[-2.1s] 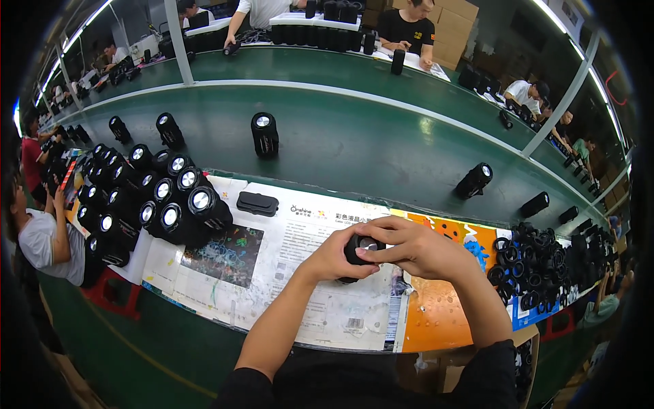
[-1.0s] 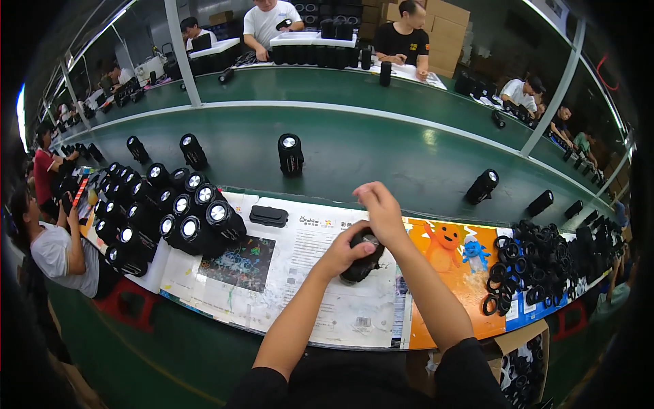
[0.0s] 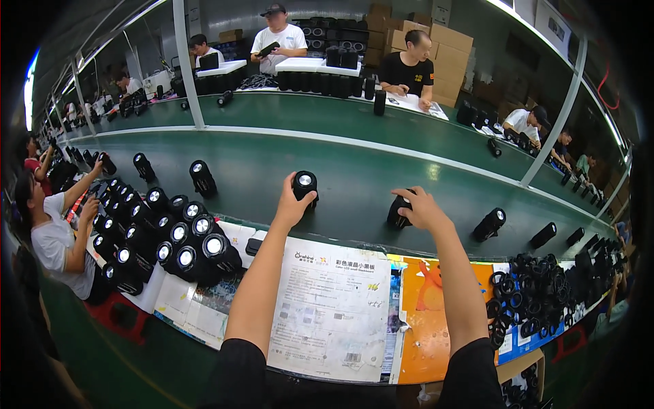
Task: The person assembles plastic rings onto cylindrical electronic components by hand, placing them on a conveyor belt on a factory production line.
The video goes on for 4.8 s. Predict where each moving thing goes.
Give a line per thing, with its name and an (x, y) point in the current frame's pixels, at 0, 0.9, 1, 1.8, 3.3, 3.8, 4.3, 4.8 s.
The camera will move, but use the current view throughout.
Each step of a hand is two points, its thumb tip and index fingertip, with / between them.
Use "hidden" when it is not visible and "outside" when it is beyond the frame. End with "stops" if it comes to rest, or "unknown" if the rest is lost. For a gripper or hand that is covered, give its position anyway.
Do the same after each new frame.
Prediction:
black cylindrical speaker: (401, 211) (437, 234) stops
black cylindrical speaker: (305, 190) (330, 267) (330, 269) (337, 273) (352, 284) (366, 289) (362, 292) (360, 290)
black plastic ring: hidden hidden hidden hidden (440, 295) (379, 276) (378, 278) (373, 280)
left hand: (313, 192)/(292, 174) (323, 251)/(328, 243) (323, 253)/(331, 245) (330, 260)/(339, 249) (365, 282)/(361, 257) (378, 303)/(375, 269) (378, 305)/(376, 271) (380, 303)/(378, 265)
right hand: (399, 212)/(396, 194) (332, 299)/(345, 272) (333, 302)/(342, 280) (338, 306)/(342, 285) (445, 305)/(447, 297) (391, 283)/(389, 278) (387, 288)/(387, 283) (391, 292)/(365, 281)

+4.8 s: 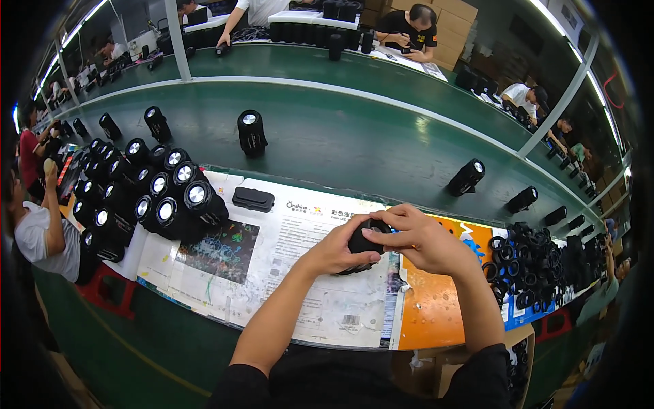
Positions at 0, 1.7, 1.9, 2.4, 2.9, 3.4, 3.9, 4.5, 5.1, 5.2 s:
black cylindrical speaker: (364, 243) (351, 249) (343, 235) (337, 230) (350, 214) (387, 159) (409, 159) stops
black cylindrical speaker: (251, 133) (251, 133) (251, 133) (251, 133) (251, 133) (316, 132) (378, 207) (365, 215) (375, 231) (390, 235)
black plastic ring: (374, 233) (355, 232) (343, 208) (322, 207) (325, 196) hidden hidden hidden hidden hidden
left hand: (380, 260)/(377, 218) (363, 237)/(362, 222) (335, 203)/(352, 200) (335, 209)/(336, 194) (330, 196)/(328, 183) (315, 158)/(310, 121) (350, 215)/(343, 192) (332, 220)/(337, 201) (328, 219)/(330, 203) (339, 224)/(338, 205)
right hand: (393, 248)/(365, 234) (339, 193)/(340, 196) (366, 184)/(355, 179) (333, 261)/(353, 227) (352, 238)/(370, 203) (406, 164)/(380, 140) (338, 255)/(354, 222) (332, 261)/(349, 236) (326, 271)/(339, 240) (359, 265)/(364, 243)

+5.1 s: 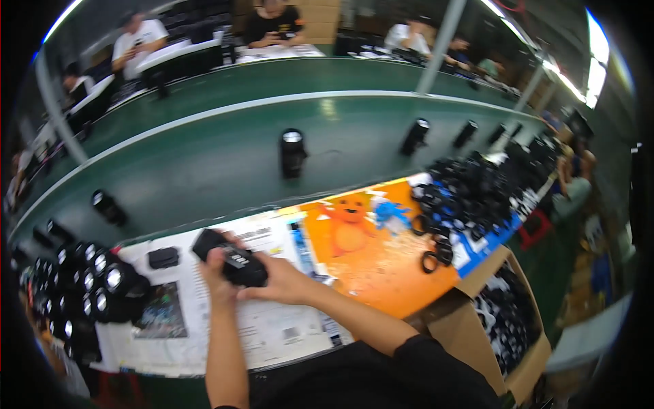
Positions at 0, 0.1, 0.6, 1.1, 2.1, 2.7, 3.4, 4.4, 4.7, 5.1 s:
black cylindrical speaker: (231, 259) (237, 259) (249, 272) (239, 266) (240, 271) (236, 272) (242, 274) (237, 282) (232, 292) (237, 281)
black plastic ring: (420, 224) (420, 224) (410, 224) (355, 238) (260, 245) (254, 247) (254, 253) (221, 253) (211, 275) (216, 269)
left hand: (220, 251)/(223, 233) (229, 253)/(229, 232) (271, 273)/(251, 240) (266, 258)/(256, 232) (283, 269)/(269, 234) (277, 265)/(266, 232) (259, 262)/(267, 240) (217, 256)/(225, 234) (228, 274)/(219, 247) (228, 266)/(221, 245)
right hand: (246, 296)/(251, 261) (273, 279)/(274, 255) (411, 222)/(414, 214) (361, 247)/(361, 239) (283, 256)/(271, 246) (286, 257)/(250, 253) (236, 210)/(235, 227) (271, 261)/(259, 257) (265, 280)/(267, 258) (269, 269)/(268, 259)

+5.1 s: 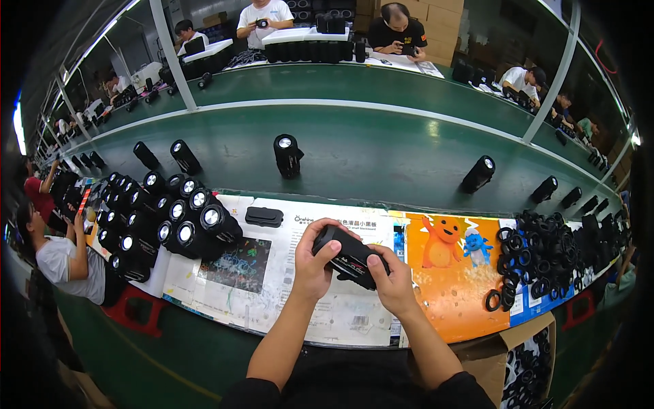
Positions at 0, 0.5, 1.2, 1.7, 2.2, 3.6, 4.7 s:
black cylindrical speaker: (349, 257) (378, 178) (455, 165) stops
black cylindrical speaker: (287, 155) (287, 155) (349, 201) (339, 222) (338, 223) (375, 247) (362, 246)
black plastic ring: (326, 241) (357, 193) hidden hidden hidden hidden hidden
black plastic ring: (493, 300) (493, 300) (493, 300) (493, 300) (493, 300) (467, 278) (380, 231)
left hand: (340, 242)/(337, 222) (332, 192)/(318, 169) (327, 187)/(324, 170) (324, 215)/(323, 195) (336, 220)/(335, 203) (372, 254)/(362, 224) (383, 257)/(379, 227)
right hand: (371, 257)/(368, 248) (394, 170)/(399, 166) (341, 234)/(353, 202) (341, 263)/(351, 230) (339, 267)/(351, 233) (472, 289)/(472, 280) (392, 242)/(388, 231)

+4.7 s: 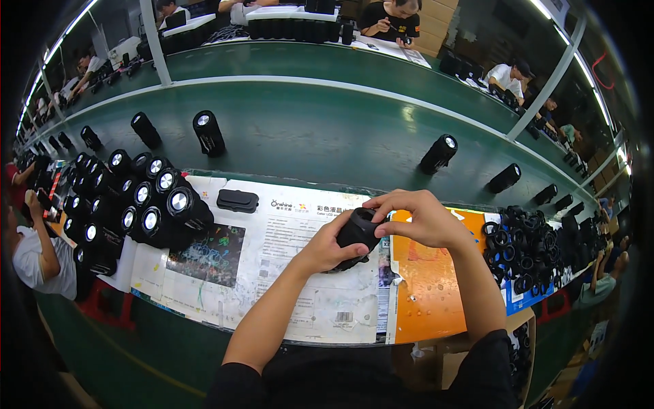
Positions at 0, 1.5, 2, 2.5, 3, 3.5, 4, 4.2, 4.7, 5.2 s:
black cylindrical speaker: (354, 240) (348, 243) (344, 193) (381, 142) (432, 152) stops
black cylindrical speaker: (208, 133) (208, 133) (208, 133) (249, 133) (336, 226) (326, 228) (330, 225) (336, 228) (365, 241) (359, 242)
black plastic ring: (367, 221) (354, 227) (320, 178) hidden hidden hidden hidden hidden hidden hidden
black plastic ring: hidden hidden hidden hidden hidden hidden hidden hidden (495, 229) (478, 227)
left hand: (369, 249)/(363, 216) (354, 229)/(358, 209) (302, 174)/(302, 160) (268, 132)/(242, 120) (323, 200)/(321, 188) (311, 209)/(311, 200) (311, 212)/(316, 195) (323, 217)/(325, 201) (336, 228)/(330, 208) (346, 240)/(343, 207)
right hand: (381, 235)/(377, 221) (342, 185)/(341, 187) (368, 195)/(369, 187) (372, 150)/(378, 129) (322, 263)/(324, 230) (319, 270)/(319, 233) (315, 263)/(328, 231) (319, 263)/(332, 232) (480, 234)/(481, 232) (479, 222)/(483, 222)

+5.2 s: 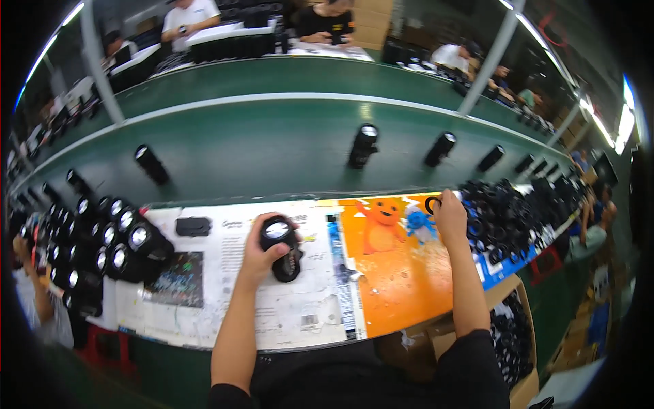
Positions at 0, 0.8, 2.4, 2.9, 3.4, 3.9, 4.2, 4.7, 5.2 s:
black cylindrical speaker: (280, 247) (285, 252) (276, 251) (256, 214) (288, 147) (301, 146) stops
black cylindrical speaker: (151, 165) (151, 165) (151, 165) (151, 165) (187, 154) (242, 197) (248, 234) (251, 232) (254, 235)
black plastic ring: (434, 207) (311, 226) (293, 231) (247, 202) hidden hidden hidden hidden hidden
left hand: (285, 247)/(284, 216) (307, 247)/(303, 218) (295, 233)/(299, 216) (244, 206)/(246, 184) (199, 161)/(171, 147) (267, 192)/(242, 181) (261, 221)/(266, 207) (248, 228)/(264, 212) (261, 232)/(270, 212)
right hand: (435, 202)/(440, 201) (323, 226)/(320, 224) (277, 191)/(274, 194) (305, 198)/(291, 203) (291, 154)/(285, 138) (262, 234)/(272, 201) (268, 270)/(274, 239) (269, 273)/(277, 244) (275, 274)/(281, 245)

